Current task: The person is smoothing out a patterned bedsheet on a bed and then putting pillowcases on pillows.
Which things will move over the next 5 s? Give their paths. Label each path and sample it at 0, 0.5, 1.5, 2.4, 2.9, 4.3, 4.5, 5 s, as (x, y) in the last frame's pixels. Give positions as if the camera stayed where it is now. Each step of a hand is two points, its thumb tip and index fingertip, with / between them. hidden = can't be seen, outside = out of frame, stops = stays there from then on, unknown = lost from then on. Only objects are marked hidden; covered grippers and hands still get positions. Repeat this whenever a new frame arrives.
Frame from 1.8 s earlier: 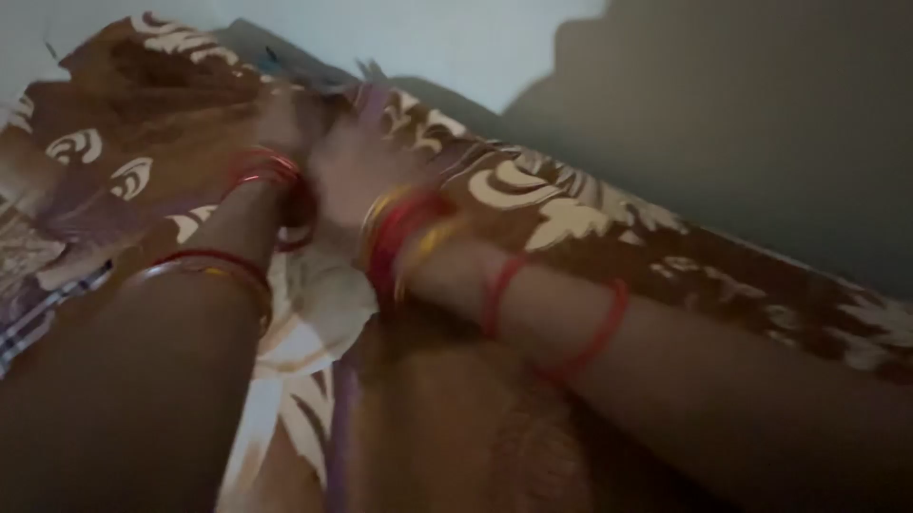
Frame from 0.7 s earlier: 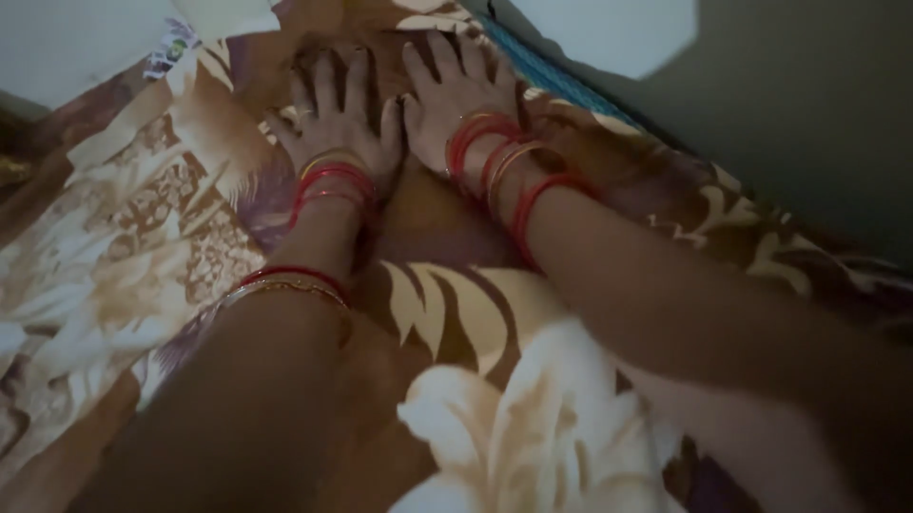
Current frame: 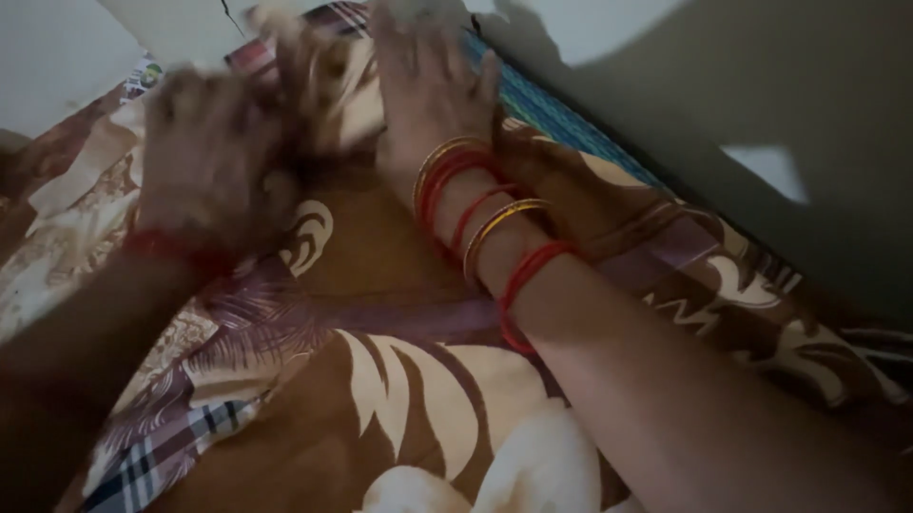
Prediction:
brown and purple floral bedsheet: (385, 313) (372, 323) (354, 270) (364, 232) (359, 233) (322, 292) (311, 274) (318, 300)
left hand: (277, 171)/(268, 123) (324, 89)/(257, 97) outside outside (316, 23)/outside (284, 185)/(272, 121) (248, 137)/(203, 86) (286, 259)/(276, 189)
right hand: (404, 123)/(379, 10) (320, 161)/(333, 147) (364, 117)/(343, 1) (379, 141)/(408, 53) (373, 172)/(387, 87) (312, 248)/(276, 195) (325, 215)/(308, 154) (331, 255)/(282, 217)

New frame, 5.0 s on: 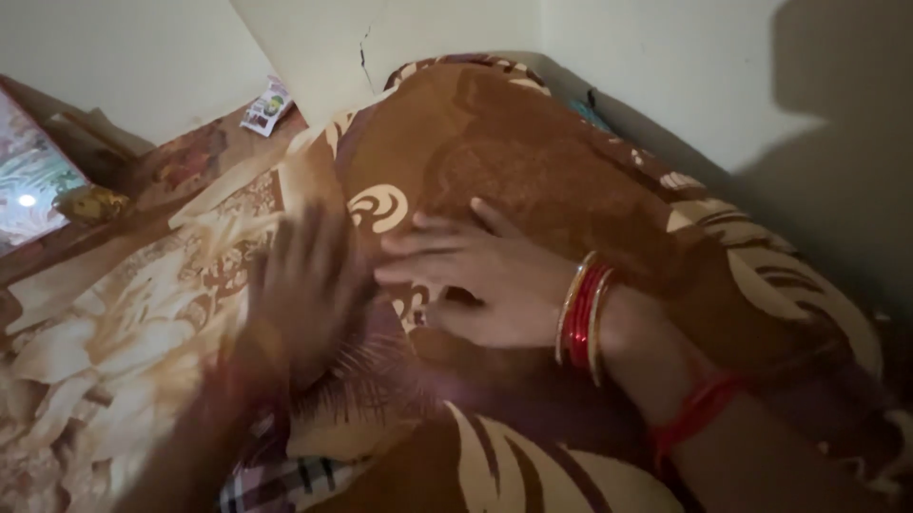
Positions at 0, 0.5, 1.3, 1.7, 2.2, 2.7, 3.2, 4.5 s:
brown and purple floral bedsheet: (399, 349) (348, 444) outside outside outside outside outside hidden
left hand: (369, 298)/(373, 228) (336, 354)/(271, 286) outside/(231, 510) outside outside outside outside/(675, 379) unknown
right hand: (431, 310)/(387, 262) (403, 426)/(312, 396) outside outside outside outside (737, 473)/(749, 360) unknown

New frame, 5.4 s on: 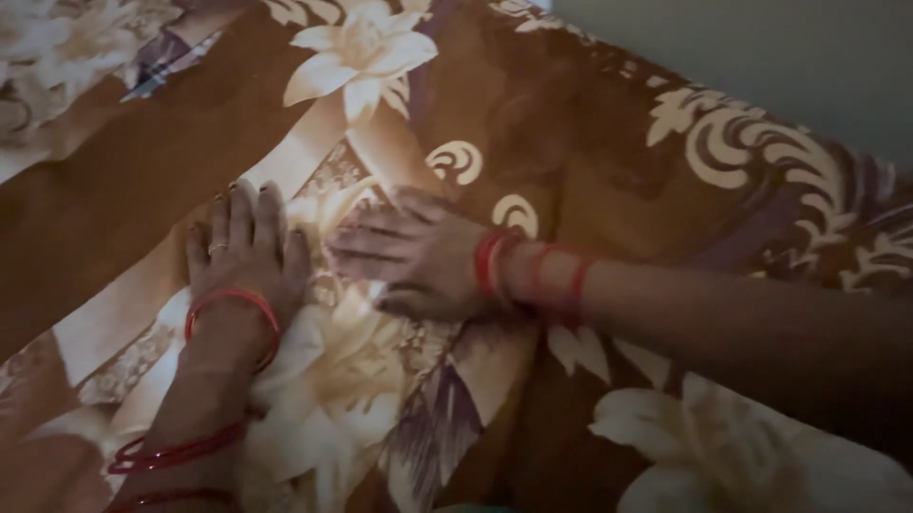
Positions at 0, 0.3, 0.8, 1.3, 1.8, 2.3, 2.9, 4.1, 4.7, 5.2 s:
brown and purple floral bedsheet: (414, 328) (377, 330) (304, 356) (188, 291) (143, 277) (41, 253) outside (32, 131) (69, 94) (95, 99)
left hand: (301, 238)/(267, 185) (262, 249)/(231, 198) (169, 299)/(122, 254) (70, 222)/(16, 198) (32, 219)/outside outside outside outside outside outside
right hand: (378, 292)/(337, 246) (307, 292)/(287, 233) (230, 323)/(187, 276) (121, 232)/(93, 194) (99, 225)/(75, 187) outside outside outside outside outside

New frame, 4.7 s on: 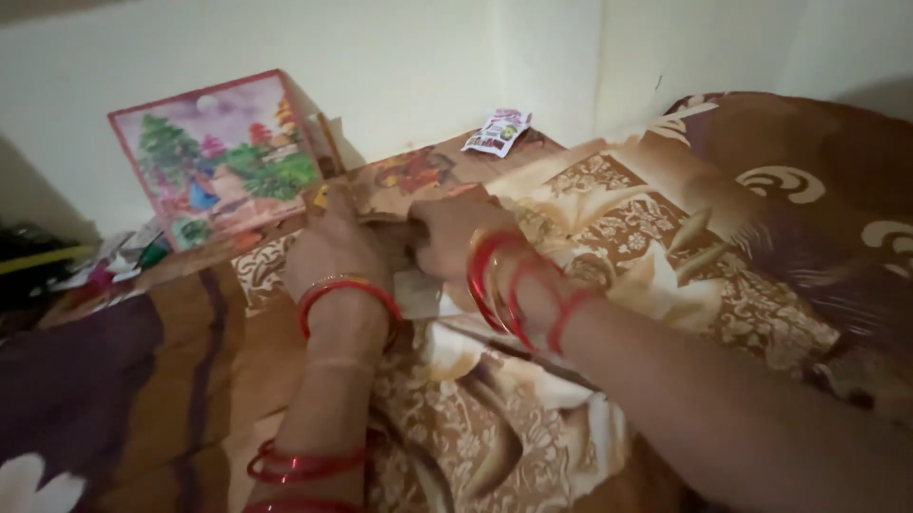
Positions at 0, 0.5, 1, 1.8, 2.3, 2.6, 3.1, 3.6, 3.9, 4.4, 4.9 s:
brown and purple floral bedsheet: (442, 356) (457, 354) (469, 342) (467, 350) (435, 375) (397, 394) (349, 415) (282, 476) (251, 489) (193, 505) outside
left hand: (357, 223)/(345, 215) (374, 220)/(344, 203) (398, 219)/(356, 185) (386, 220)/(368, 193) (339, 296)/(301, 254) (298, 266)/(282, 244) (266, 363)/(249, 312) (233, 407)/(197, 343) (203, 324)/(193, 275) outside/(73, 478) (93, 456)/(78, 389)
right hand: (424, 245)/(422, 226) (402, 230)/(392, 191) (417, 221)/(424, 175) (397, 194)/(376, 178) (355, 239)/(340, 216) (350, 280)/(353, 248) (298, 336)/(287, 277) (263, 340)/(281, 302) (146, 468)/(113, 371) (151, 402)/(163, 327) outside/(58, 464)

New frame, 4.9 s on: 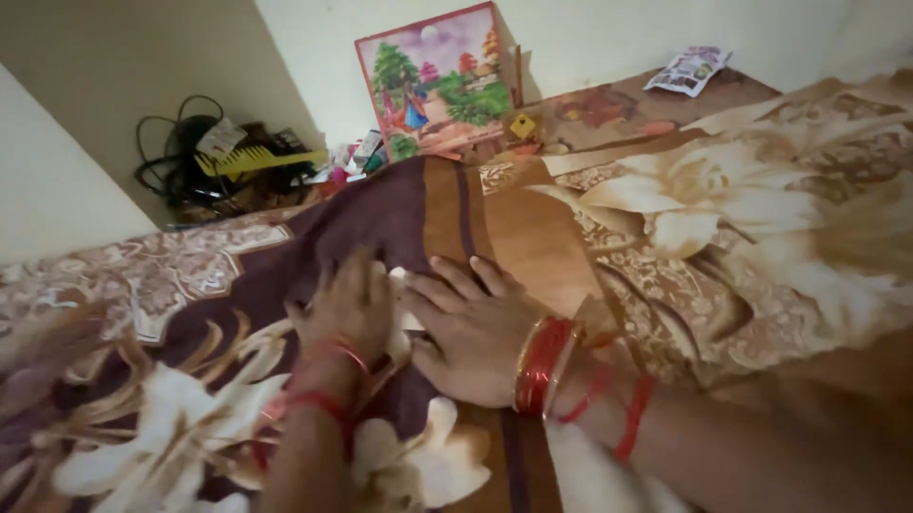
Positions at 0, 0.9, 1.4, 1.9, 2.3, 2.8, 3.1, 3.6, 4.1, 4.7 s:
brown and purple floral bedsheet: (464, 399) (433, 408) (441, 419) outside outside hidden hidden hidden hidden hidden
left hand: (392, 298)/(372, 254) (352, 378)/(291, 345) (372, 353)/(324, 313) (379, 393)/(334, 340) outside unknown
right hand: (418, 350)/(411, 288) (426, 321)/(404, 274) (428, 272)/(411, 231) outside outside unknown

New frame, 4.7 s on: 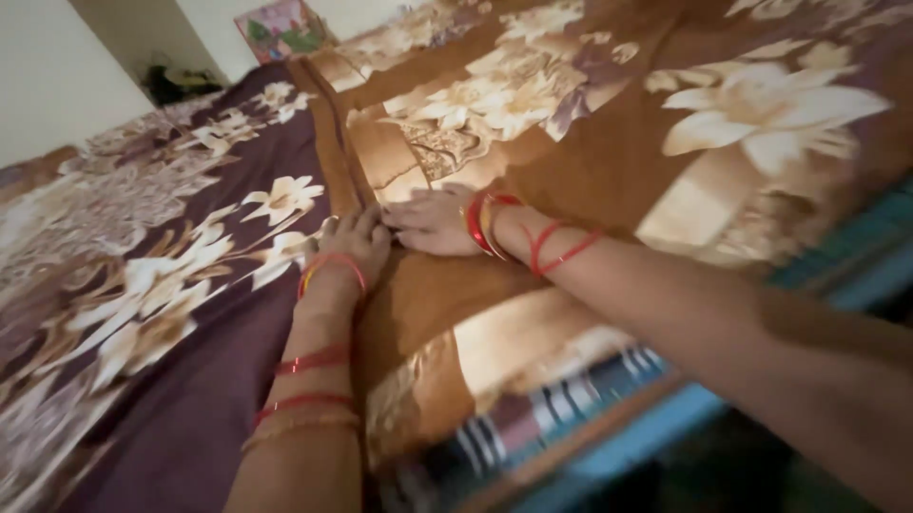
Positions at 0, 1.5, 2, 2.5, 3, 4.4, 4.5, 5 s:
brown and purple floral bedsheet: (421, 271) (446, 299) (444, 252) (472, 262) (511, 260) (563, 233) (568, 232) (534, 225)
left hand: (382, 228)/(377, 207) (432, 457)/(425, 422) (408, 362)/(397, 311) (503, 339)/(463, 284) (592, 333)/(568, 320) (751, 320)/(737, 286) (761, 275)/(742, 268) (665, 313)/(600, 234)
right hand: (402, 245)/(385, 220) (498, 397)/(478, 391) (457, 340)/(440, 329) (536, 333)/(489, 270) (645, 372)/(592, 296) (778, 321)/(699, 225) (772, 318)/(713, 235) (702, 254)/(681, 252)

